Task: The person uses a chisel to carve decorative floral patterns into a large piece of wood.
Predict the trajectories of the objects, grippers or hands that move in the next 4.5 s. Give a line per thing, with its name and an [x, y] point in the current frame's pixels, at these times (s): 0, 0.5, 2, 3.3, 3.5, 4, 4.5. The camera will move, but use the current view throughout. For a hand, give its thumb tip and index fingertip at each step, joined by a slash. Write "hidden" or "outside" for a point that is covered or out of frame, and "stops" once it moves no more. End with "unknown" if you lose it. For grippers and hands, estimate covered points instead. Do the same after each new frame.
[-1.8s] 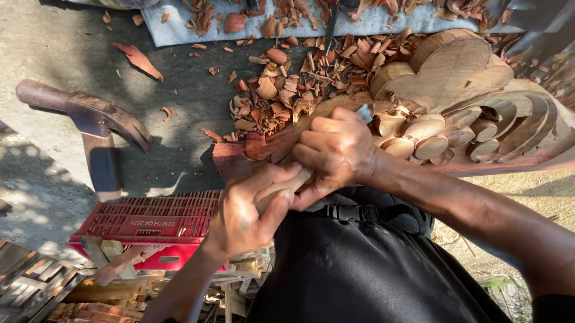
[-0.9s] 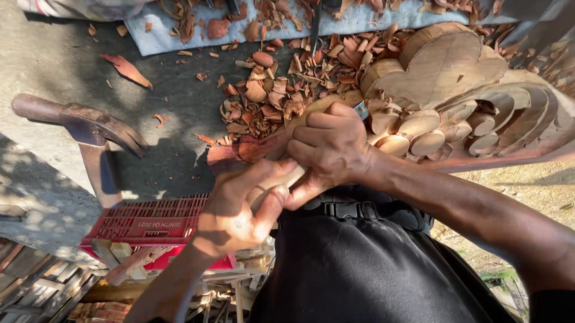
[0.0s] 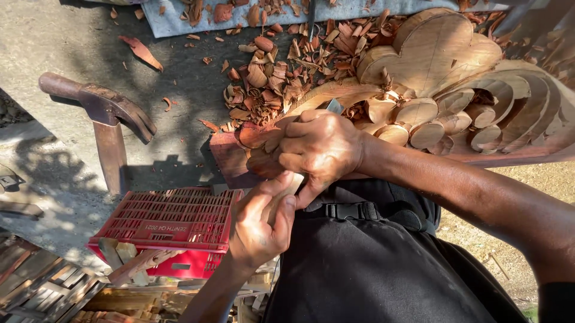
wooden-handled flat chisel: [295, 180] [292, 167] [287, 144] [283, 257] [303, 258] [317, 178] [318, 164]
left hand: [289, 194]/[287, 177] [283, 181]/[288, 160] [270, 153]/[286, 133] [273, 281]/[271, 250] [294, 257]/[298, 240] [314, 207]/[328, 207] [314, 191]/[324, 180]
right hand: [294, 197]/[300, 164] [289, 187]/[299, 152] [268, 162]/[297, 123] [386, 280]/[386, 243] [311, 297]/[309, 273] [296, 174]/[325, 157] [305, 165]/[330, 152]

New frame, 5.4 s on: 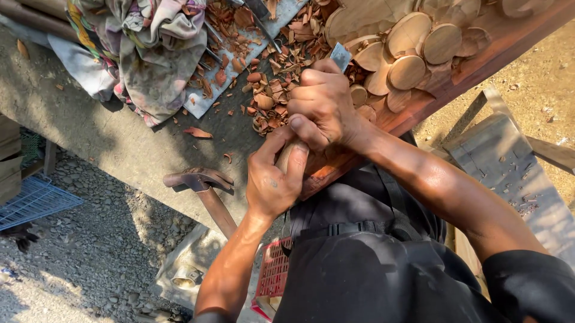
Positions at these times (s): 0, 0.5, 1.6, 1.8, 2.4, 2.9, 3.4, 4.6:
wooden-handled flat chisel: [303, 135] [304, 134] [392, 212] [417, 210] [501, 163] [538, 138] [487, 168] [401, 179]
left hand: [302, 145]/[300, 128] [300, 146]/[299, 134] [343, 142]/[336, 98] [376, 99]/[368, 48] [347, 124]/[318, 98] [307, 138]/[303, 130] [337, 168]/[331, 150] [424, 206]/[406, 190]
right hand: [292, 124]/[304, 116] [295, 119]/[302, 116] [386, 227]/[395, 202] [411, 224]/[422, 200] [497, 177]/[508, 146] [535, 151]/[545, 121] [480, 182]/[492, 152] [411, 191]/[385, 181]

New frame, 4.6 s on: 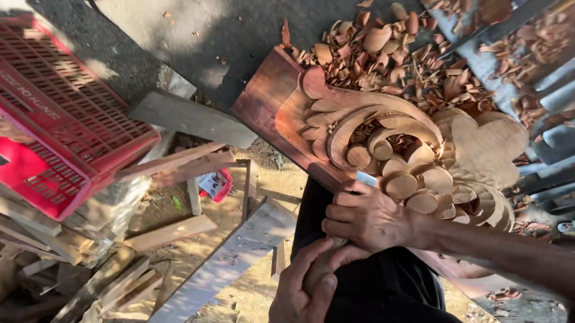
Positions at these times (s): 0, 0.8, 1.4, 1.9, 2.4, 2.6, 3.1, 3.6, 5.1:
wooden-handled flat chisel: [340, 244] [370, 235] [381, 241] [391, 254] [394, 260] [394, 253] [386, 249] [377, 247] [376, 217]
left hand: [325, 277]/[319, 246] [373, 252]/[364, 224] [382, 256]/[371, 230] [390, 268]/[375, 241] [390, 267]/[375, 242] [391, 267]/[376, 242] [382, 257]/[373, 234] [378, 256]/[375, 231] [376, 265]/[364, 269]
right hand: [336, 260]/[327, 226] [362, 219]/[370, 210] [375, 224]/[378, 213] [379, 236]/[389, 222] [388, 235]/[381, 221] [384, 233]/[387, 222] [378, 232]/[386, 220] [362, 243]/[377, 219] [365, 204]/[384, 204]

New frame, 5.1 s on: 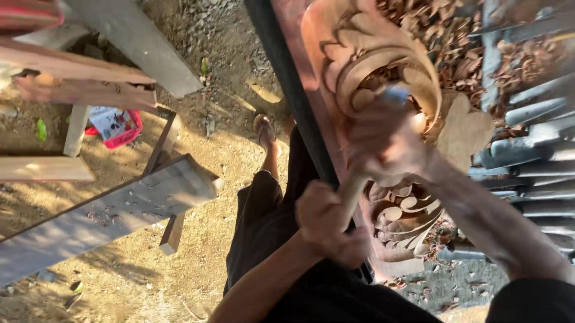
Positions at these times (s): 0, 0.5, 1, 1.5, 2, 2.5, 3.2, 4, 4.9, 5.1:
wooden-handled flat chisel: [357, 179] [343, 204] [346, 202] [351, 194] [346, 203] [348, 200] [345, 190] [339, 192] [355, 219] [358, 221]
left hand: [350, 229]/[331, 233] [340, 219]/[342, 200] [342, 213]/[342, 200] [341, 201]/[339, 186] [331, 226]/[333, 206] [335, 218]/[339, 201] [328, 253]/[301, 259] [337, 227]/[333, 201] [351, 232]/[350, 204] [355, 236]/[353, 214]
right hand: [345, 165]/[365, 168] [339, 181]/[355, 182] [341, 178]/[354, 177] [347, 184]/[361, 180] [353, 220]/[350, 184] [349, 212]/[352, 180] [345, 204]/[352, 169] [336, 212]/[345, 175] [342, 210]/[355, 192] [342, 201]/[358, 194]

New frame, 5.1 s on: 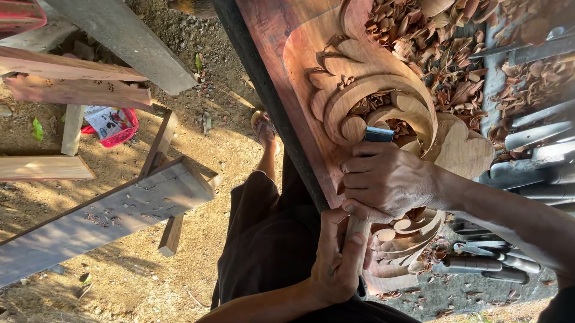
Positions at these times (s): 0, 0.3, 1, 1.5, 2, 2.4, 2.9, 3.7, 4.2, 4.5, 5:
wooden-handled flat chisel: [360, 223] [362, 212] [353, 214] [352, 202] [355, 194] [355, 194] [353, 186] [367, 173] [354, 178] [354, 178] [354, 168]
left hand: [357, 238]/[355, 214] [359, 231]/[357, 212] [350, 223]/[358, 206] [344, 219]/[347, 196] [347, 266]/[318, 272] [326, 271]/[305, 275] [347, 216]/[340, 187] [353, 238]/[319, 241] [349, 201]/[345, 170] [351, 204]/[346, 177] [354, 193]/[354, 158]
right hand: [344, 202]/[362, 194] [344, 189]/[360, 184] [340, 200]/[361, 185] [344, 186]/[362, 177] [343, 175]/[363, 173] [346, 172]/[363, 168] [362, 225]/[364, 165] [355, 212]/[371, 161] [360, 171]/[355, 150] [361, 173]/[354, 147] [355, 155]/[352, 143]

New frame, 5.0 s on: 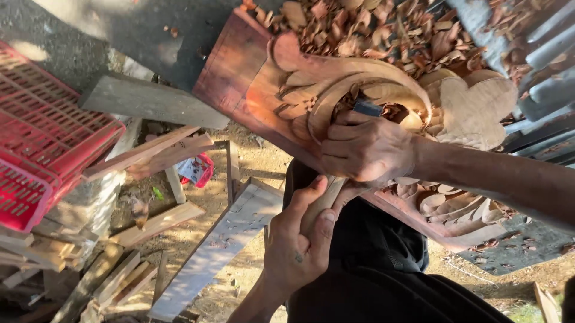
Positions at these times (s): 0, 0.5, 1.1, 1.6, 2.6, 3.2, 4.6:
wooden-handled flat chisel: [334, 186] [339, 193] [339, 191] [339, 186] [345, 179] [344, 175] [303, 260]
left hand: [329, 213]/[326, 181] [330, 225]/[324, 199] [336, 220]/[331, 197] [330, 211]/[325, 188] [339, 203]/[338, 169] [340, 199]/[337, 175] [282, 284]/[302, 264]
right hand: [341, 169]/[332, 160] [348, 205]/[337, 173] [338, 213]/[343, 172] [340, 209]/[334, 166] [340, 217]/[336, 157] [342, 203]/[340, 157] [293, 256]/[315, 244]

